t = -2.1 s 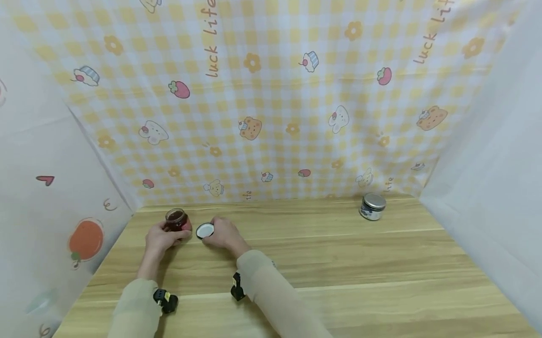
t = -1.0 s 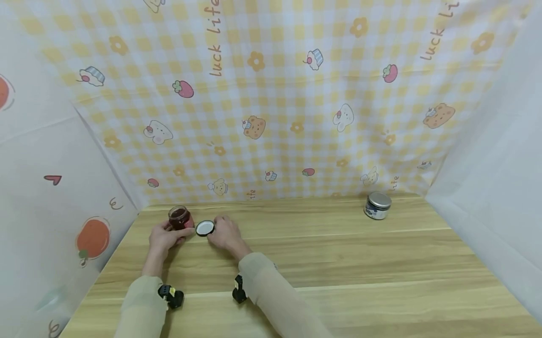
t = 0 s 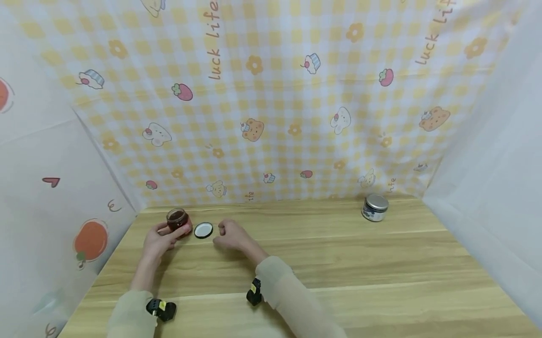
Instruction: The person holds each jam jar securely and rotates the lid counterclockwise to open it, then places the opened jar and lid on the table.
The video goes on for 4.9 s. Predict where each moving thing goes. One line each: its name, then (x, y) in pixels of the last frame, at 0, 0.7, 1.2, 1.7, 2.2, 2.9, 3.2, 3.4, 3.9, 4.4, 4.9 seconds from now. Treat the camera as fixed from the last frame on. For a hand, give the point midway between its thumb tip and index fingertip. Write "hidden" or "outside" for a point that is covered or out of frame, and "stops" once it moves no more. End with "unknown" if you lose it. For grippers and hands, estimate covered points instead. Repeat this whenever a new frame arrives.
left hand: (172, 226) (175, 237) (185, 237) (196, 232) (209, 226) (227, 218) (232, 217) (235, 216) (240, 215) (248, 213) (255, 212)
right hand: (212, 235) (219, 234) (221, 232) (231, 225) (241, 221) (257, 215) (261, 212) (263, 212) (272, 207) (283, 203) (298, 200)

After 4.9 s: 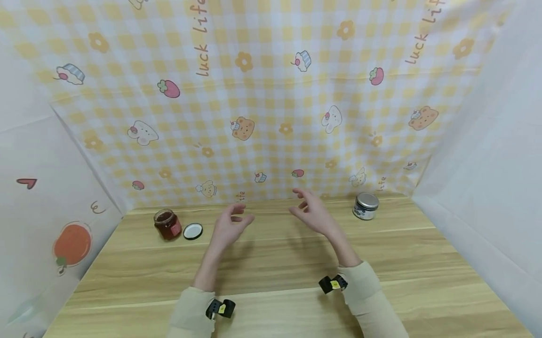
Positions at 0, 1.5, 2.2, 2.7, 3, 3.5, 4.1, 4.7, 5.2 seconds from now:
left hand: (246, 212) (264, 212) (276, 212) (282, 213) (286, 215) (290, 216) (297, 217) (306, 216) (316, 215)
right hand: (289, 200) (333, 195) (353, 194) (361, 197) (362, 198) (364, 199) (360, 203) (360, 209) (356, 205)

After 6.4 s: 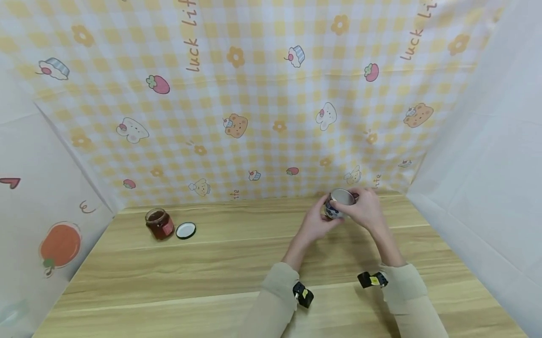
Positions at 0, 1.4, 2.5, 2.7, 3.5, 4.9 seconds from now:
dark jam jar with blue and white label: (335, 207) (327, 205) (306, 207) (301, 208) (280, 215) (268, 223)
silver metal jar lid: (342, 197) (332, 194) (310, 197) (305, 197) (285, 204) (271, 212)
left hand: (337, 206) (333, 203) (313, 207) (307, 209) (289, 215) (273, 224)
right hand: (338, 199) (325, 197) (304, 200) (299, 202) (278, 208) (263, 215)

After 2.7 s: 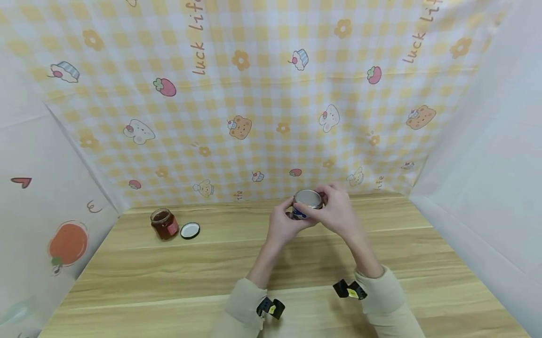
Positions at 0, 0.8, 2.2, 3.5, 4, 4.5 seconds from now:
dark jam jar with blue and white label: (304, 208) (284, 216) (272, 223) (273, 249) (272, 243) (269, 228)
silver metal jar lid: (308, 198) (289, 204) (275, 213) (274, 232) (273, 226) (271, 214)
left hand: (310, 209) (292, 215) (277, 224) (276, 253) (274, 245) (273, 231)
right hand: (302, 202) (282, 209) (267, 215) (269, 236) (273, 228) (273, 214)

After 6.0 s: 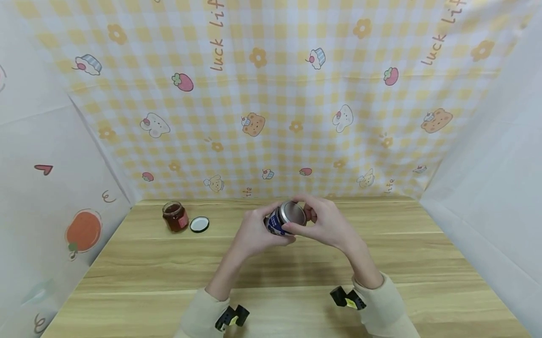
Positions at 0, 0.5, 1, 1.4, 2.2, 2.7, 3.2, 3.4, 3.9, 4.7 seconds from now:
dark jam jar with blue and white label: (279, 222) (279, 224) (281, 234) (284, 246) (286, 258) (286, 252) (284, 239) (284, 232) (279, 220) (266, 214)
silver metal jar lid: (292, 215) (291, 219) (290, 225) (289, 233) (291, 239) (296, 226) (297, 219) (298, 215) (298, 210) (298, 204)
left hand: (290, 223) (289, 231) (287, 242) (284, 253) (284, 262) (284, 257) (286, 243) (286, 237) (283, 226) (268, 218)
right hand: (283, 216) (284, 222) (283, 229) (283, 237) (283, 243) (288, 230) (290, 221) (292, 216) (293, 211) (292, 204)

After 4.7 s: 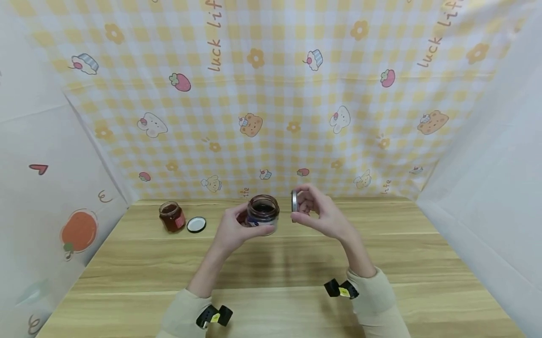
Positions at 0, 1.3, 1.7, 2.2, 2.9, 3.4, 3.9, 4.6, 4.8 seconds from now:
dark jam jar with blue and white label: (263, 214) (244, 212) (238, 214) (233, 217) (229, 219) (228, 221) (226, 224) (221, 223) (221, 222)
silver metal jar lid: (295, 205) (279, 202) (273, 205) (264, 212) (257, 220) (255, 225) (252, 226) (245, 227) (244, 227)
left hand: (265, 218) (247, 214) (242, 217) (235, 218) (228, 218) (227, 221) (226, 224) (221, 226) (220, 225)
right hand: (289, 204) (275, 203) (267, 208) (259, 215) (253, 224) (250, 229) (248, 229) (243, 232) (242, 231)

